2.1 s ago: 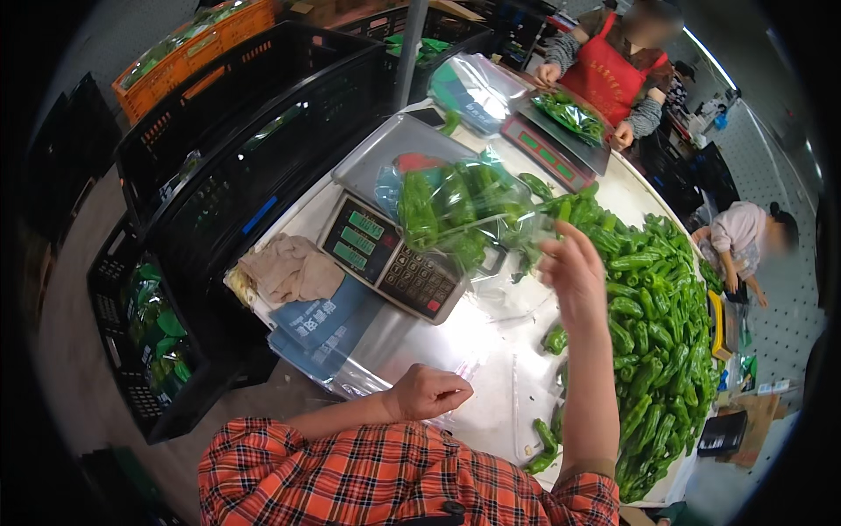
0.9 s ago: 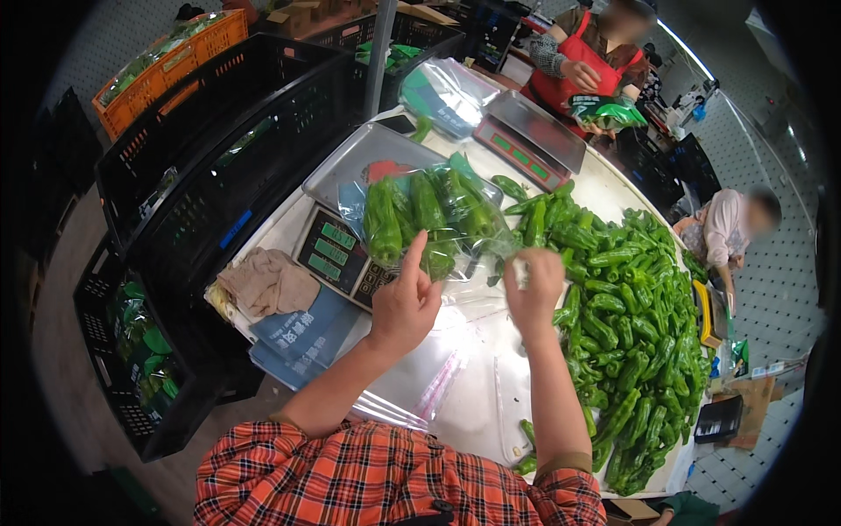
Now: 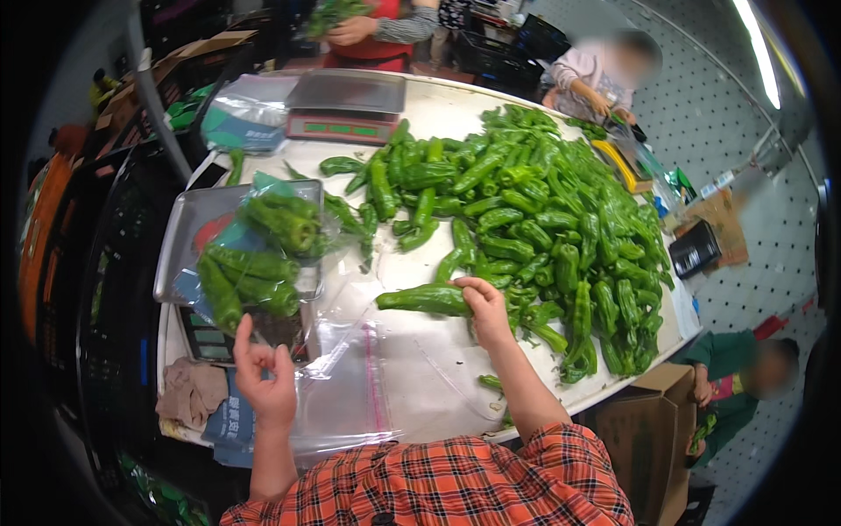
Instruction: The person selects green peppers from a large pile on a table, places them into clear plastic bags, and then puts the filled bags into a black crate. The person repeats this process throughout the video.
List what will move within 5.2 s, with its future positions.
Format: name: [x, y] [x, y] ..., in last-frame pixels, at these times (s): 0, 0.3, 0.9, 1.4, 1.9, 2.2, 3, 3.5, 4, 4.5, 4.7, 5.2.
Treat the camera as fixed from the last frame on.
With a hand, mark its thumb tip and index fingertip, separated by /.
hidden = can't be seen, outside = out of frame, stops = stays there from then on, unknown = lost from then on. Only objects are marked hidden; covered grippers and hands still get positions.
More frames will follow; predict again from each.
long tapered green pepper: [424, 300] [449, 290] stops
large fat green pepper: [426, 175] [426, 175] [426, 175] [426, 175] [424, 174] [406, 243] [349, 347] [372, 338] [373, 348] [376, 350] [374, 353] [396, 337]
thick blunt green pepper: [566, 266] [566, 266] [561, 255] [543, 258] stops
left hand: [283, 350]/[245, 317] [270, 351]/[230, 319] [269, 351]/[229, 320] [271, 360]/[231, 329] [285, 367]/[243, 340] [310, 377]/[290, 337] [366, 382]/[321, 319] [350, 353]/[330, 314] [346, 356]/[371, 328] [349, 346]/[371, 338] [362, 349]/[373, 336] [372, 409]/[369, 391]
right hand: [463, 288]/[455, 281] [481, 264]/[485, 254] [552, 265]/[575, 252] [457, 207]/[462, 184] [424, 190]/[439, 168] [417, 270]/[420, 225] [366, 394]/[375, 327] [408, 340]/[370, 351] [418, 372]/[397, 385] [446, 373]/[448, 354] [427, 383]/[441, 348] [422, 361]/[432, 317]

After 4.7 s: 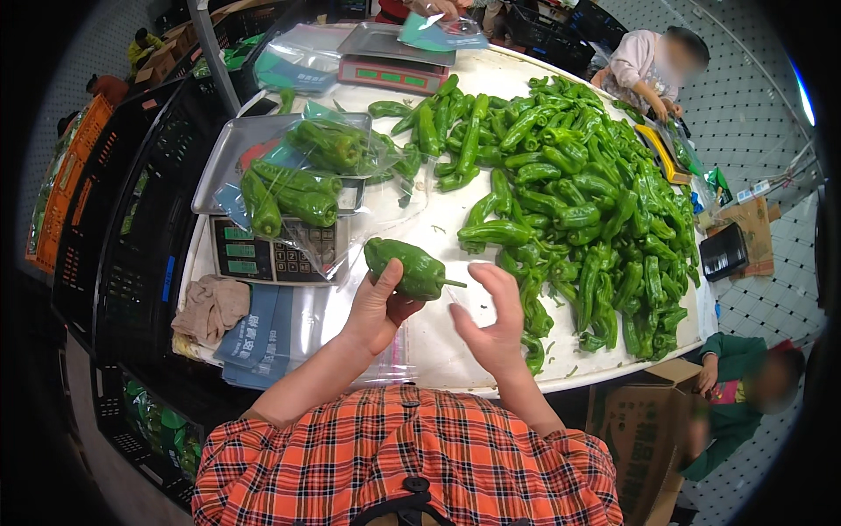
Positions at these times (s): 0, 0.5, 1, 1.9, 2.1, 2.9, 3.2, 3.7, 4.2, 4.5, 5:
clear printed plastic bag of green peppers: [306, 178] [306, 178] [308, 172] [296, 179] [301, 178] [304, 198] [394, 368] [418, 326] [419, 348] [413, 356] [406, 350]
large fat green pepper: [406, 268] [431, 255] [370, 256] [299, 166] [307, 162] hidden hidden hidden hidden hidden hidden
left hand: [395, 261]/[407, 256] [395, 320]/[396, 297] [308, 222]/[305, 216] [304, 270]/[323, 282] [332, 251]/[344, 269] [225, 249]/[231, 278] [257, 236]/[255, 275] [337, 364]/[336, 381] [357, 408]/[358, 420] [358, 411]/[352, 427] [347, 408]/[348, 420]
right hand: [454, 306]/[473, 267] [452, 285]/[468, 245] [397, 293]/[411, 246] [449, 136]/[450, 135] [414, 158]/[419, 172] [456, 162]/[452, 182] [618, 218]/[607, 249] [522, 366]/[515, 381] [388, 441]/[388, 432] [365, 441]/[363, 440] [523, 447]/[515, 448]

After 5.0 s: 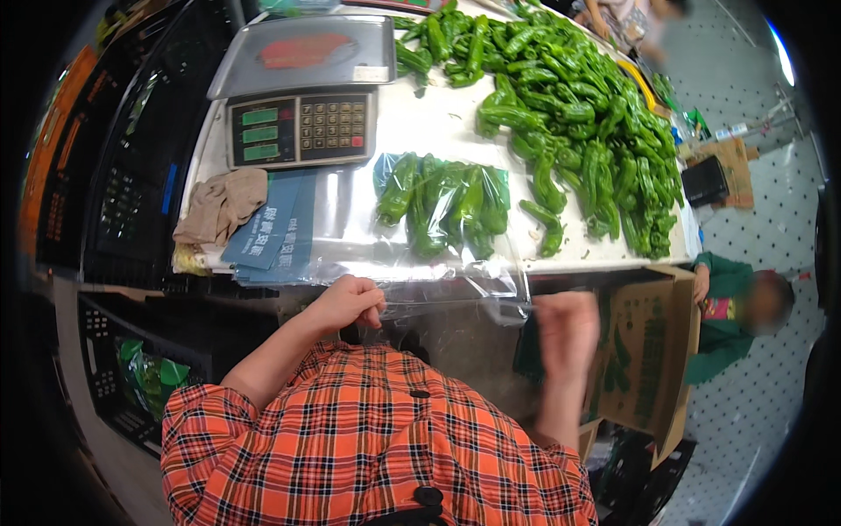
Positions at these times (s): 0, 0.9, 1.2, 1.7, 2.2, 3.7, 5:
clear printed plastic bag of green peppers: [443, 217] [511, 138] [513, 171] [489, 227] [462, 228] [436, 237] [198, 400]
left hand: [381, 292]/[382, 309] [397, 79]/[411, 91] [413, 107]/[421, 123] [406, 206]/[404, 221] [404, 252]/[395, 253] [363, 223]/[389, 215] [183, 413]/[180, 400]
right hand: [576, 299]/[568, 302] [606, 135]/[588, 138] [608, 151]/[592, 169] [565, 207]/[562, 227] [525, 243]/[531, 252] [506, 238]/[495, 224] [272, 310]/[273, 306]

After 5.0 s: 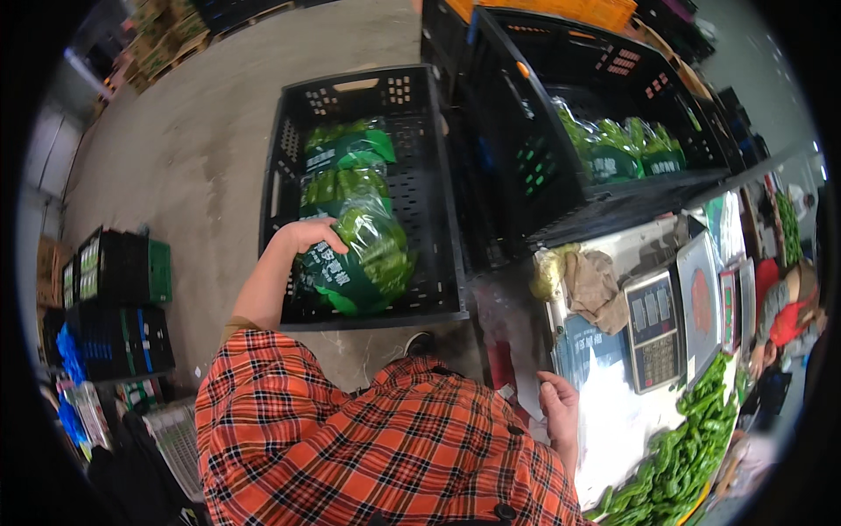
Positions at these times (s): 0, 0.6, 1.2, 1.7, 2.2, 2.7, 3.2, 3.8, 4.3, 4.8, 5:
clear plastic bag with teal printed band: hidden hidden [601, 398] [595, 388] [660, 470] [659, 459] [656, 464] [668, 436] [657, 441] [653, 433] [649, 421]
left hand: [344, 251]/[343, 229] [387, 210]/[387, 199] [597, 410]/[602, 397] [602, 387]/[595, 386] [642, 494]/[646, 495] [653, 441]/[682, 440] [626, 404]/[634, 374] [656, 441]/[663, 439] [638, 447]/[663, 434] [628, 433]/[654, 430] [617, 434]/[631, 439]
right hand: [542, 385]/[537, 376] [531, 500]/[522, 493] [557, 491]/[556, 490] [583, 509]/[580, 507] [628, 490]/[648, 474] [648, 468]/[652, 469] [638, 479]/[649, 477] [623, 482]/[637, 480] [632, 451]/[657, 443] [624, 489]/[633, 468] [655, 466]/[669, 457]

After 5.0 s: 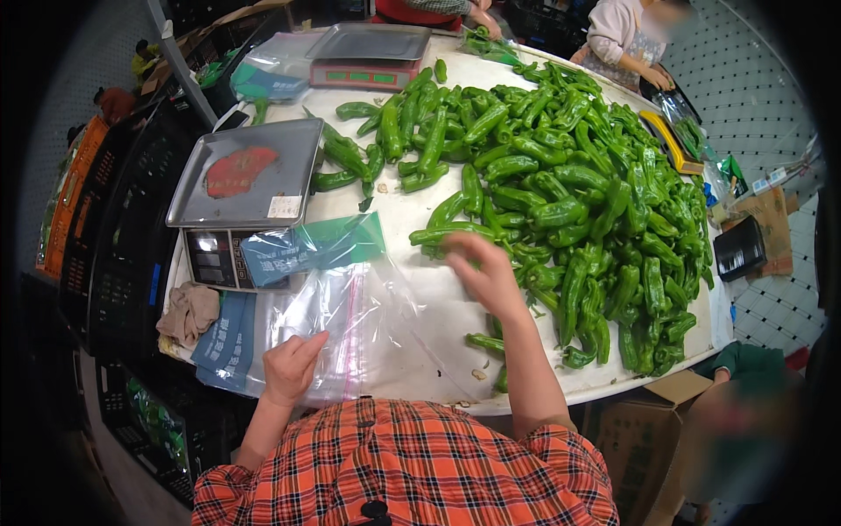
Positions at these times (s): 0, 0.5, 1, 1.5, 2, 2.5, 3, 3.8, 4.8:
long tapered green pepper: [442, 235] [489, 234] [407, 359] [353, 296] [373, 256] stops
thick blunt green pepper: [559, 213] [559, 213] [559, 213] [559, 213] [559, 213] [569, 216] [428, 327] [353, 270] [356, 273]
clear plastic bag with teal printed band: [335, 289] [344, 281] [360, 276] [346, 284] [368, 287] [368, 290] [361, 283] [363, 282] [369, 291]
left hand: [314, 350]/[326, 335] [335, 339]/[335, 320] [350, 322]/[352, 301] [376, 352]/[390, 335] [355, 340]/[363, 327] [355, 340]/[363, 327] [367, 318]/[376, 306] [358, 328]/[368, 320] [358, 334]/[367, 327]
right hand: [449, 276]/[447, 247] [505, 237]/[472, 229] [430, 363]/[410, 341] [373, 301]/[377, 284] [444, 309]/[429, 290] [572, 229]/[587, 207] [442, 356]/[458, 319] [363, 315]/[355, 287] [582, 247]/[595, 222]

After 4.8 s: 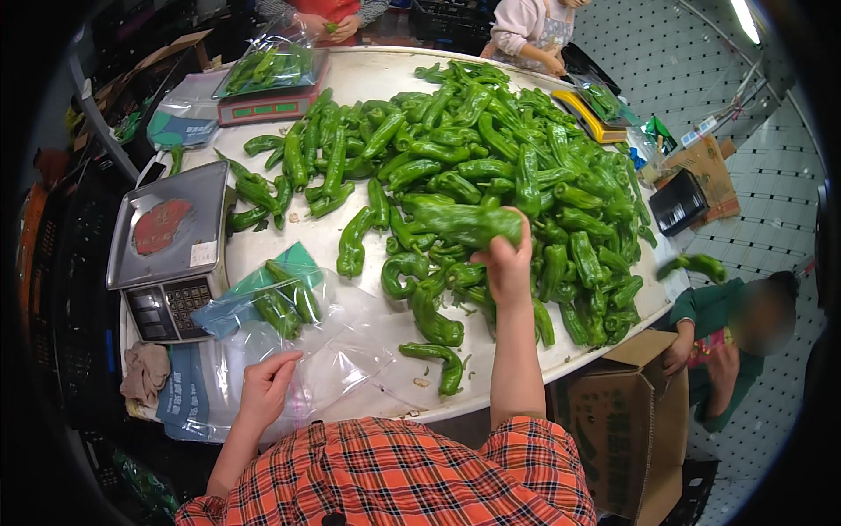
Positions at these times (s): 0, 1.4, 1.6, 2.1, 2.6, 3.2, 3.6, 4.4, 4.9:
clear plastic bag with teal printed band: [292, 322] [284, 323] [283, 322] [272, 316] [278, 319] [289, 320] [290, 319] [287, 323] [287, 315]
wrinkled green pepper: [467, 224] [253, 322] [253, 322] hidden hidden hidden hidden hidden hidden
long straight green pepper: hidden [460, 224] [494, 220] [383, 352] [285, 291] [299, 293] stops
long slender green pepper: hidden hidden hidden hidden [422, 225] [422, 227] [470, 227] [293, 327] [258, 324]
left hand: [290, 365]/[298, 357] [280, 366]/[286, 357] [282, 365]/[285, 354] [285, 344]/[292, 337] [293, 369]/[299, 358] [287, 369]/[293, 361] [293, 367]/[299, 360] [248, 348]/[253, 333] [282, 375]/[282, 356]
right hand: [490, 238]/[501, 210] [475, 239]/[466, 223] [496, 227]/[504, 215] [448, 336]/[444, 312] [305, 323]/[306, 302] [446, 241]/[434, 232] [512, 236]/[520, 221] [315, 362]/[315, 339] [289, 361]/[278, 349]

